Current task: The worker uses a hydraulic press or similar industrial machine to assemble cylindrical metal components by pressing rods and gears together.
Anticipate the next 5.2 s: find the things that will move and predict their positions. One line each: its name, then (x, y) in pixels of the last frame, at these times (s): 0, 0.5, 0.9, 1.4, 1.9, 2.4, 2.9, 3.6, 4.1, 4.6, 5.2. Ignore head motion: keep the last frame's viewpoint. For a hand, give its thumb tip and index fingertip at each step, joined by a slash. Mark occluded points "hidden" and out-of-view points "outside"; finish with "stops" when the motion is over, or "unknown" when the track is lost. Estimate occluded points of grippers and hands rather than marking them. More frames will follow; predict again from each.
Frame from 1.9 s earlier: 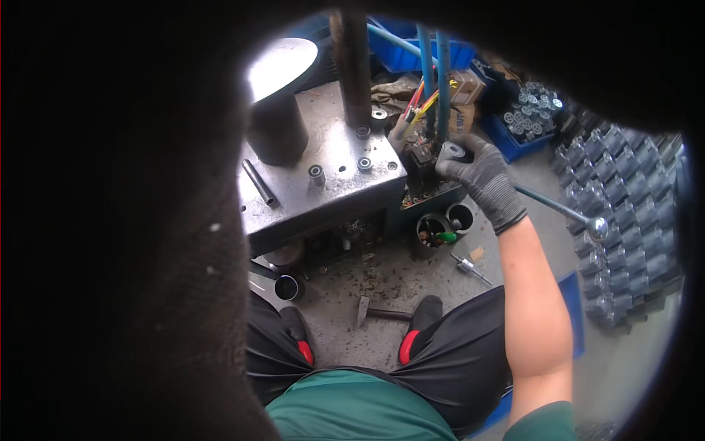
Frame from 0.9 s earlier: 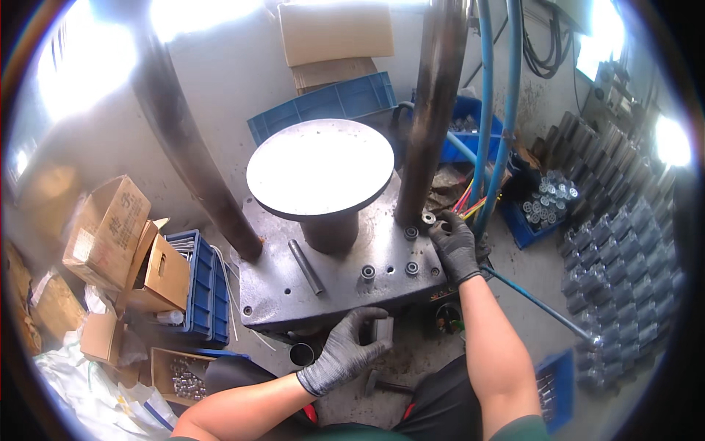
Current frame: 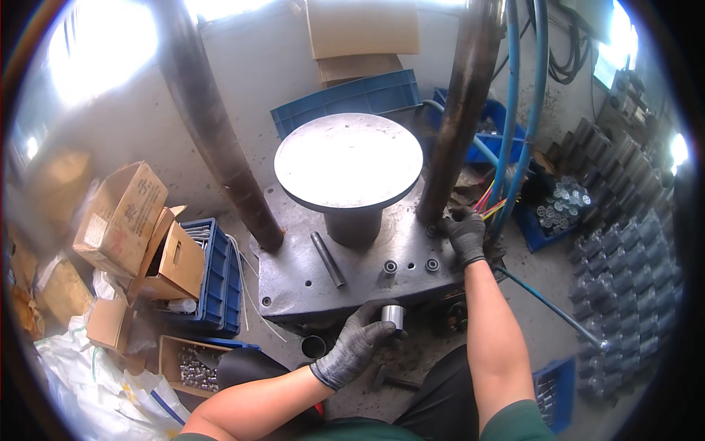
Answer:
light grey steel cylinder with bore: (392, 318) (390, 321) (389, 313) (407, 302) (410, 296) (413, 290) (416, 283) (410, 312) (413, 326) (419, 321) (409, 318)
short dark steel bushing: (449, 218) (447, 221) (446, 216) (437, 291) (483, 320) (471, 275) (442, 311) (438, 322) (445, 335) (450, 327) (441, 332)
left hand: (394, 322)/(397, 304) (399, 311)/(404, 303) (402, 309)/(403, 300) (417, 292)/(423, 297) (431, 247)/(410, 247) (426, 219)/(408, 215) (417, 300)/(410, 261) (428, 332)/(429, 287) (431, 345)/(428, 312) (439, 345)/(434, 302) (423, 335)/(433, 300)
right hand: (439, 221)/(452, 211) (432, 220)/(449, 220) (430, 216)/(445, 217) (442, 299)/(446, 294) (464, 331)/(473, 316) (459, 277)/(462, 260) (429, 319)/(436, 293) (426, 329)/(440, 298) (438, 346)/(447, 319) (441, 337)/(443, 311) (469, 313)/(455, 308)

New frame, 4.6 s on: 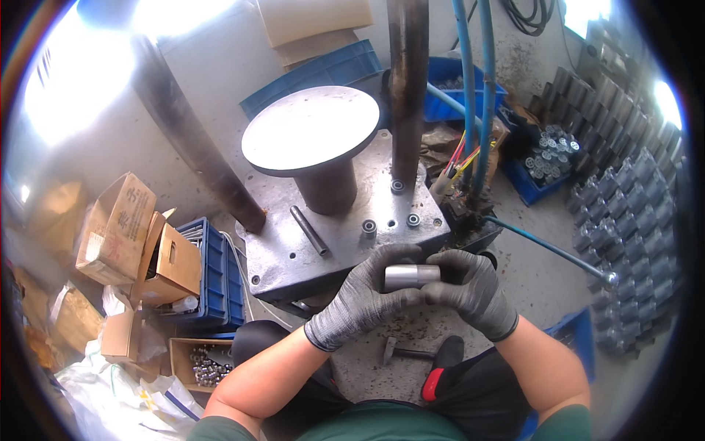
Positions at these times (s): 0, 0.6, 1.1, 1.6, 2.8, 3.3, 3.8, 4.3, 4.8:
light grey steel cylinder with bore: (401, 276) (387, 271) (414, 287) (411, 290) (424, 295) (402, 264) (320, 105) (316, 104) (314, 106)
short dark steel bushing: (428, 273) (414, 276) (438, 292) (430, 295) (442, 299) (427, 277) (366, 181) (324, 122) (322, 122)
left hand: (424, 297)/(415, 255) (400, 284)/(412, 251) (421, 298)/(433, 273) (412, 288)/(430, 291) (420, 292)/(436, 287) (421, 290)/(412, 247) (328, 124)/(321, 85) (328, 111)/(315, 102) (315, 118)/(309, 103)
right hand: (426, 290)/(427, 264) (451, 259)/(436, 256) (451, 246)/(444, 230) (450, 276)/(429, 274) (463, 249)/(459, 236) (469, 230)/(465, 225) (438, 252)/(435, 244) (439, 256)/(433, 248) (439, 264)/(434, 254)

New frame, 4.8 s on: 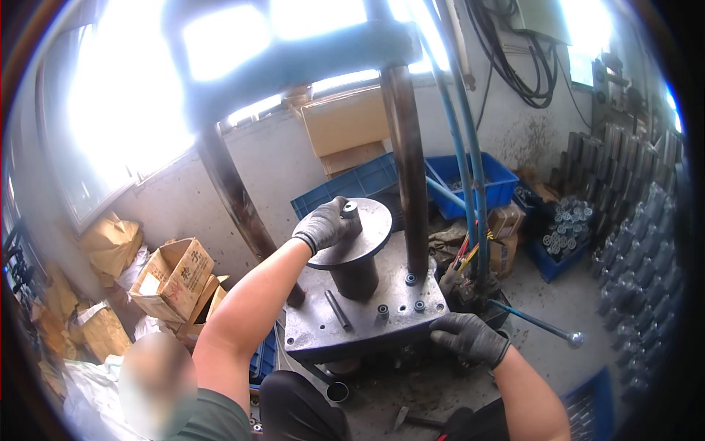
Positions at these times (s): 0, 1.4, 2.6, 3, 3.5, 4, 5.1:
rotor with steel shaft: hidden hidden hidden outside outside (465, 376) (379, 352)
small ball bearing: (419, 305) (419, 305) (419, 305) (419, 305) (419, 305) (419, 305) (406, 294)
left hand: (350, 222)/(345, 209) outside (248, 332)/(253, 322) (375, 381)/(381, 376) (385, 389)/(390, 379) (415, 376)/(416, 346) (371, 335)/(389, 337)
right hand: (434, 338)/(433, 331) (489, 339)/(479, 329) (536, 395)/(535, 382) outside outside (470, 403)/(472, 378) (404, 302)/(402, 292)

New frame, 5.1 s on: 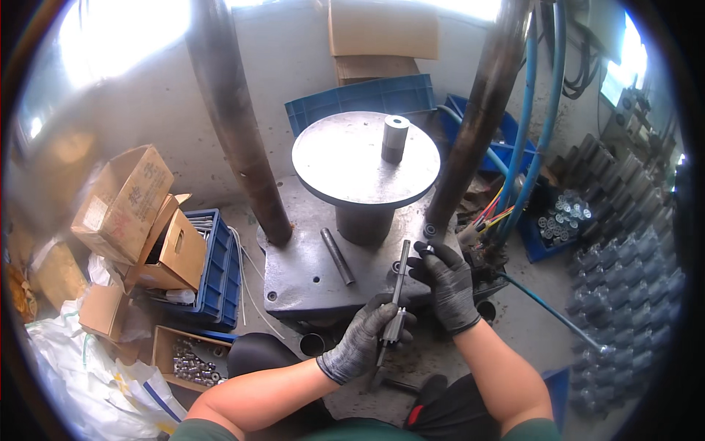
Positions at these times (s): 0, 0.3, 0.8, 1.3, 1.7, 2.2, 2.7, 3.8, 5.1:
rotor with steel shaft: (393, 323) (402, 337) (404, 341) (402, 343) (399, 334) (382, 334) (375, 318) (384, 350) (375, 303)
small ball bearing: (427, 249) (437, 257) (447, 265) (445, 270) (444, 281) hidden hidden (367, 301) (352, 267)
small ball bearing: (397, 267) (397, 267) (397, 267) (397, 267) (397, 267) hidden hidden hidden (424, 123)
left hand: (389, 303)/(404, 302) (410, 321)/(415, 318) (416, 328)/(419, 324) (414, 330)/(416, 325) (410, 339)/(409, 331) (393, 325)/(395, 322) (378, 304)/(386, 293) (388, 340)/(388, 327) (374, 287)/(375, 287)
right hand: (425, 260)/(422, 246) (448, 262)/(438, 244) (453, 269)/(443, 255) (452, 275)/(447, 258) (430, 292)/(443, 273) (404, 275)/(419, 256) (375, 288)/(389, 252) (404, 275)/(404, 262) (432, 132)/(431, 124)

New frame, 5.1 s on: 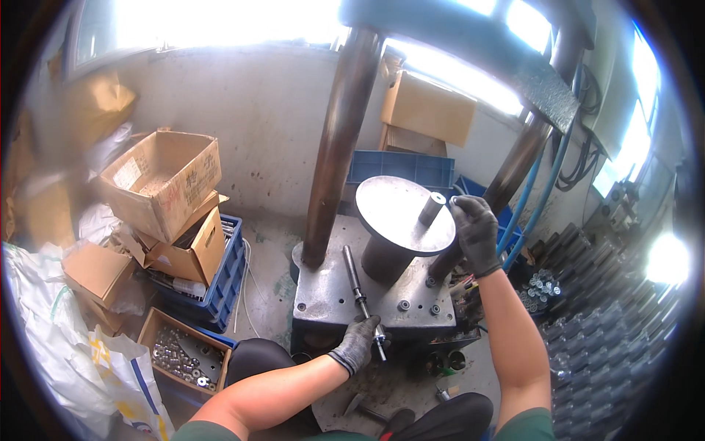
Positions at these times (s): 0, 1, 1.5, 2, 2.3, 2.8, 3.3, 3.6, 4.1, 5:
rotor with steel shaft: (374, 331) (382, 339) (360, 331) (353, 292) (355, 288) (426, 202) (430, 166) (433, 166) (441, 166) (441, 172)
dark steel tube: (351, 268) (352, 270) (383, 276) (332, 254) (339, 239) (347, 102) (395, 76) (413, 78) (446, 84) (459, 101)
small ball bearing: (360, 299) (367, 303) (369, 310) (347, 277) hidden hidden hidden hidden hidden hidden
small ball bearing: (453, 202) (439, 197) stops
blue lever with chrome knob: (548, 367) (548, 367) (548, 367) (525, 352) (521, 346) (542, 323) (537, 314) (536, 314) (535, 315) (519, 345)
left hand: (377, 317)/(376, 318) (387, 325)/(383, 323) (376, 323)/(377, 320) (361, 276)/(337, 243) (363, 267)/(353, 243) (403, 142)/(398, 141) (425, 107)/(417, 114) (438, 107)/(429, 113) (461, 109)/(453, 120) (461, 128)/(457, 135)
right hand: (454, 209)/(455, 203) (354, 279)/(361, 265) (388, 314)/(388, 288) (543, 368)/(551, 358) (541, 351)/(546, 339) (566, 287)/(571, 278) (554, 265)/(560, 260) (554, 265)/(562, 260) (555, 270)/(563, 267) (530, 366)/(528, 351)

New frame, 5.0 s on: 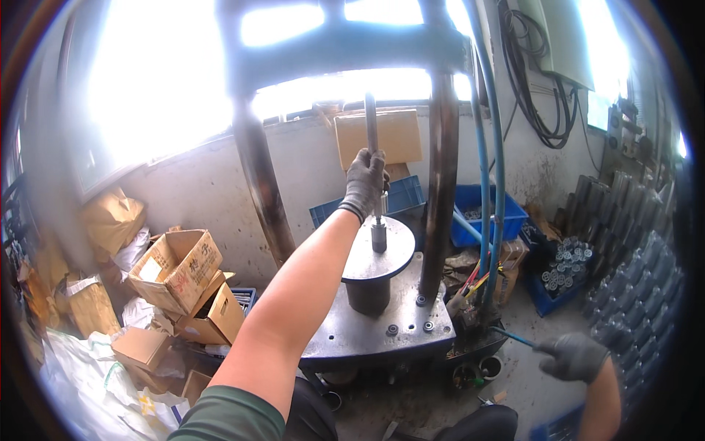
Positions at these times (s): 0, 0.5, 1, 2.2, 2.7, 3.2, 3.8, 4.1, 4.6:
dark steel tube: (371, 127) (371, 126) (373, 122) (371, 121) (372, 122) (372, 124) (372, 129) (373, 144) (373, 146)
blue lever with chrome knob: (522, 341) (517, 363) (521, 361) (519, 357) stops
right hand: (546, 358)/(543, 341) (524, 413)/(527, 409) (528, 410)/(528, 405) (533, 401)/(530, 394) (536, 396)/(531, 388) (535, 399)/(532, 393) (541, 394)/(538, 389) (542, 394)/(539, 388) (547, 391)/(542, 384)

